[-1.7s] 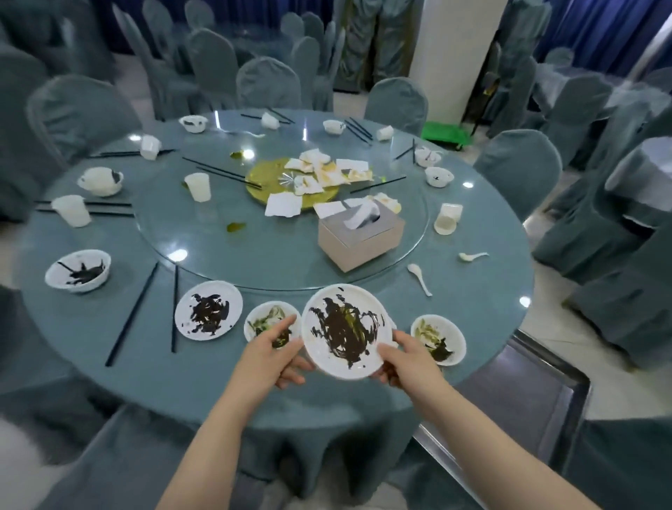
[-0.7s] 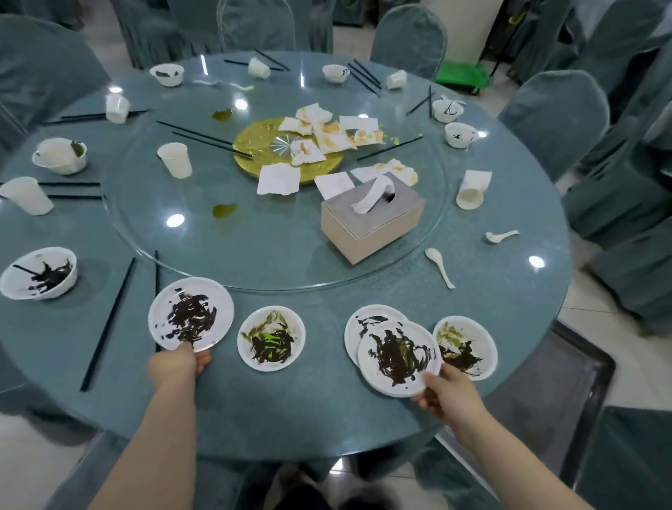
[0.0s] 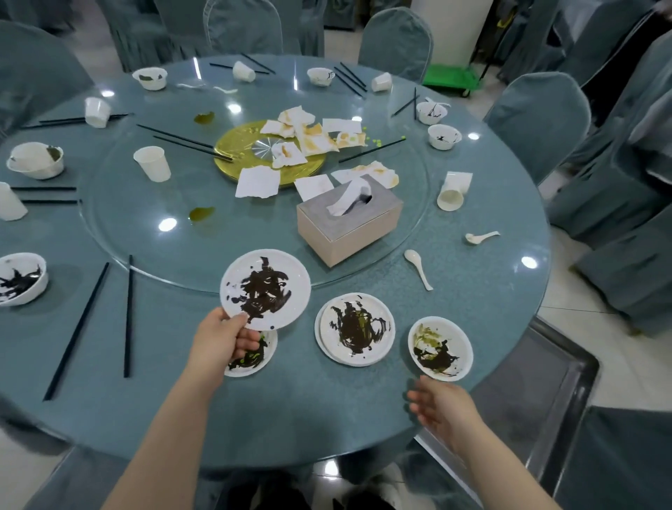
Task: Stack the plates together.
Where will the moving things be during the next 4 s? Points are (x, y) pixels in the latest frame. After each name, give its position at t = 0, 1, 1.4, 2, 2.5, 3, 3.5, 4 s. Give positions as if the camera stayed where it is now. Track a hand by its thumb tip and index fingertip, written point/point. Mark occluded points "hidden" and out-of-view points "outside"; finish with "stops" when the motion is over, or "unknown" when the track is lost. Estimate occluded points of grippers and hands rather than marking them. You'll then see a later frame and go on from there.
white plate with dark sauce: (265, 289) (380, 325) (376, 322) (332, 326) (332, 326) (332, 326) (332, 326) hidden
white bowl with dark sauce and green smears: (440, 348) (445, 339) (449, 336) (361, 321) (253, 337) (219, 353) (51, 416) hidden
white bowl with sauce and green scraps: (250, 352) (250, 352) (250, 352) (250, 352) (250, 352) (221, 359) hidden hidden
left hand: (241, 316)/(245, 318) (346, 350)/(355, 382) (347, 350)/(351, 362) (245, 361)/(248, 363) (135, 394)/(141, 395) (78, 445)/(91, 437) outside/(12, 449) unknown
right hand: (416, 380)/(410, 388) (457, 359)/(455, 359) (461, 356)/(458, 356) (378, 340)/(376, 344) (274, 346)/(286, 337) (249, 357)/(238, 348) (110, 386)/(86, 387) outside

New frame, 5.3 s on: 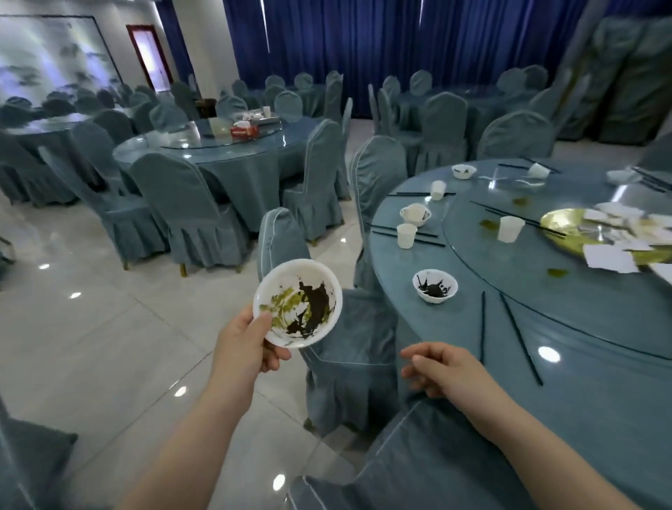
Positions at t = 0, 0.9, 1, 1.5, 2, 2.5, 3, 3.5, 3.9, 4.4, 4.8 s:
white bowl with dark sauce and green smears: (298, 303) (209, 218) (216, 214) (280, 186) (328, 192) (287, 170) hidden hidden hidden hidden hidden
white bowl with dark sauce: (435, 285) (435, 285) (435, 285) (438, 285) (402, 251) (316, 172) (289, 154) (317, 146) (342, 146) (380, 151) (417, 158)
left hand: (265, 314)/(280, 308) (187, 223)/(197, 220) (196, 218)/(206, 217) (264, 186)/(272, 185) (313, 192)/(319, 192) (281, 169)/(285, 165) (265, 138)/(271, 146) (304, 138)/(306, 134) (329, 135)/(332, 137) (368, 138)/(371, 140) (406, 145)/(408, 148)
right hand: (414, 358)/(403, 357) (333, 302)/(331, 302) (342, 297)/(341, 298) (410, 278)/(417, 290) (389, 255)/(390, 251) (308, 171)/(307, 169) (285, 154)/(284, 150) (335, 153)/(329, 158) (353, 180)/(352, 181) (380, 189)/(387, 189) (411, 202)/(427, 207)

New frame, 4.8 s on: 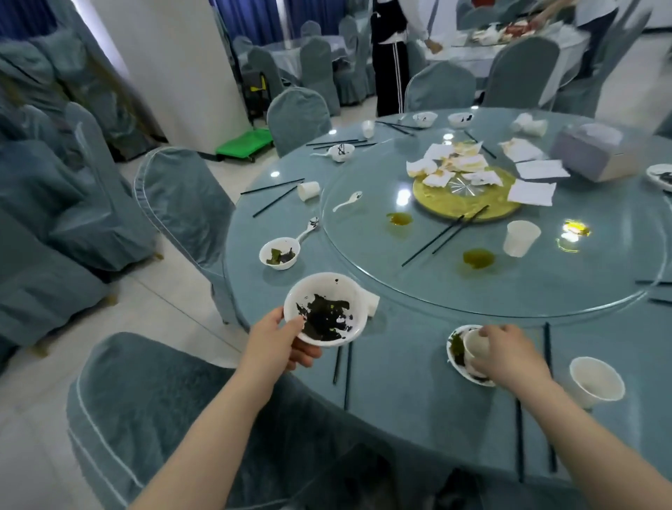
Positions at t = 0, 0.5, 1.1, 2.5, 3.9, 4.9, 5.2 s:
white paper cup: (478, 349) (410, 332) (406, 331) (406, 331) hidden hidden hidden
white bowl with green sauce: (468, 358) (468, 358) (483, 362) (243, 289) outside (161, 178) (188, 177)
white bowl with green and black sauce: (279, 253) (279, 253) (279, 253) (279, 253) (279, 253) (280, 250) (255, 222)
left hand: (296, 319)/(304, 317) (305, 301)/(312, 298) (305, 308)/(313, 309) (203, 284)/(216, 279) outside (140, 177)/(148, 176) (170, 175)/(176, 173)
right hand: (469, 360)/(480, 332) (399, 343)/(416, 312) (503, 377)/(525, 362) (262, 274)/(257, 266) (126, 295)/(127, 294) (275, 260)/(262, 264) (249, 232)/(240, 237)

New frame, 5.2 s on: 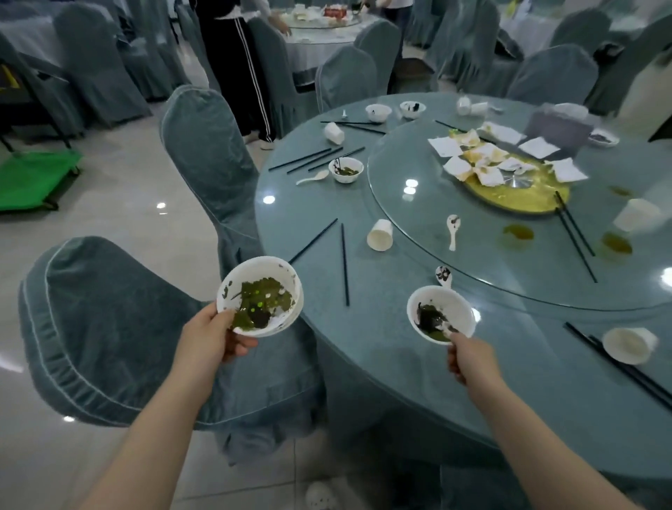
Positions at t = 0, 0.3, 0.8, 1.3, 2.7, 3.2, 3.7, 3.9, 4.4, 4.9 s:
white bowl with green sauce: (259, 297) (267, 269) hidden hidden hidden hidden hidden hidden hidden hidden
white bowl with green and black sauce: (441, 314) (360, 251) (147, 250) outside (48, 82) (148, 63) (233, 72) (257, 76) (276, 95) (247, 65)
white bowl with green sauce and scallions: (345, 169) (345, 169) (345, 169) (345, 169) (345, 169) (345, 169) (345, 169) (345, 169) (346, 160) (258, 52)
left hand: (229, 310)/(243, 301) (235, 275)/(250, 268) (98, 259)/(114, 244) outside (23, 84)/(29, 80) (129, 59)/(133, 56) (218, 67)/(221, 68) (243, 72)/(246, 74) (263, 88)/(268, 91) (232, 62)/(234, 61)
right hand: (450, 334)/(446, 350) (376, 264)/(376, 284) (176, 243)/(199, 257) outside (108, 122)/(100, 119) (184, 120)/(182, 118) (289, 155)/(293, 158) (323, 163)/(329, 176) (339, 171)/(341, 170) (257, 58)/(254, 50)

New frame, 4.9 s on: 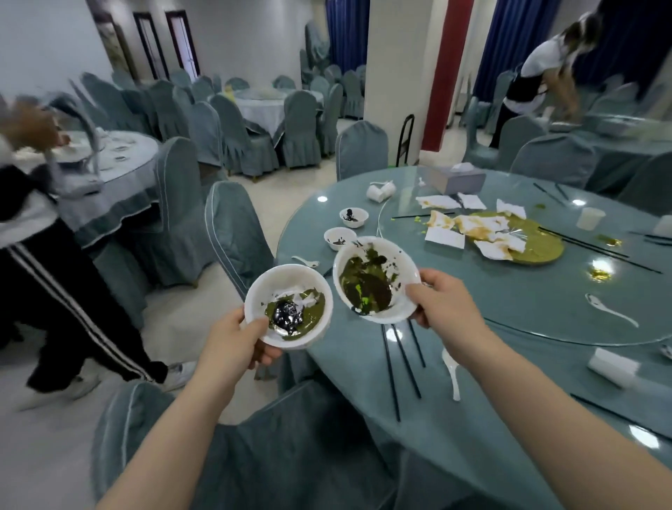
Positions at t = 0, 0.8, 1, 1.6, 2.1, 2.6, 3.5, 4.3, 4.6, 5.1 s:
white bowl with green sauce and scallions: (376, 280) outside outside outside (31, 225) (124, 198) (258, 153) (302, 181) (300, 186) (290, 180)
white bowl with black sauce: (339, 238) (339, 238) (339, 238) (339, 238) (339, 238) (339, 238) (339, 238) (341, 230) (352, 203) (347, 205)
left hand: (262, 323)/(271, 318) outside outside outside outside (105, 200)/(105, 187) (246, 153)/(247, 145) (288, 178)/(294, 175) (286, 183)/(293, 180) (275, 176)/(282, 173)
right hand: (408, 291)/(395, 282) outside outside outside (79, 202)/(72, 223) (187, 226)/(183, 229) (297, 216)/(295, 216) (349, 237)/(353, 236) (359, 213)/(361, 208) (351, 217)/(347, 215)

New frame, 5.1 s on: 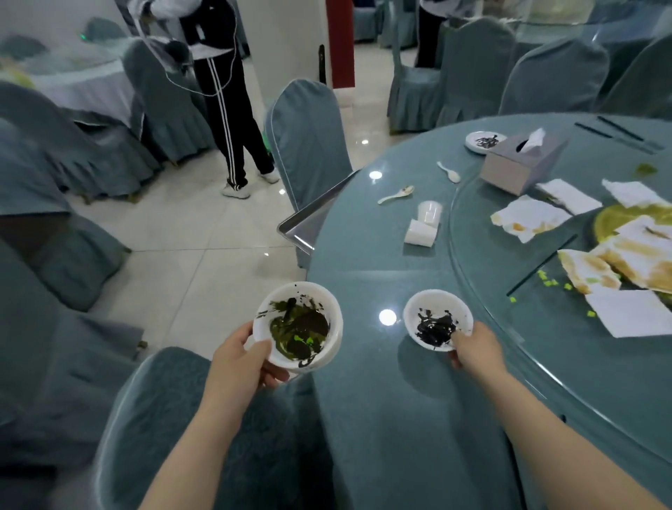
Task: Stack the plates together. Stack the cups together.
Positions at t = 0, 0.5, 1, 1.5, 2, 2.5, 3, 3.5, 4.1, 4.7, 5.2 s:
white bowl with green sauce and scallions: (298, 326) (278, 348) hidden hidden hidden hidden hidden hidden hidden hidden hidden
white bowl with black sauce: (438, 320) (341, 344) (296, 438) (346, 429) (498, 378) (651, 391) (669, 384) (663, 389) stops
white bowl with black sauce: (437, 325) (337, 342) hidden hidden hidden hidden hidden hidden hidden hidden hidden
white paper cup: outside outside outside outside outside outside outside outside outside outside (405, 489)
left hand: (264, 345)/(275, 324) (258, 358)/(268, 329) (247, 419)/(259, 403) (297, 396)/(313, 404) (438, 345)/(452, 348) (482, 365)/(488, 364) (478, 374)/(486, 372) (450, 396)/(464, 397) (382, 444)/(402, 440) outside outside/(405, 465)
right hand: (457, 341)/(451, 345) (376, 351)/(352, 339) (331, 446)/(320, 420) (387, 443)/(371, 429) (517, 396)/(508, 383) (655, 416)/(663, 405) outside outside outside outside outside

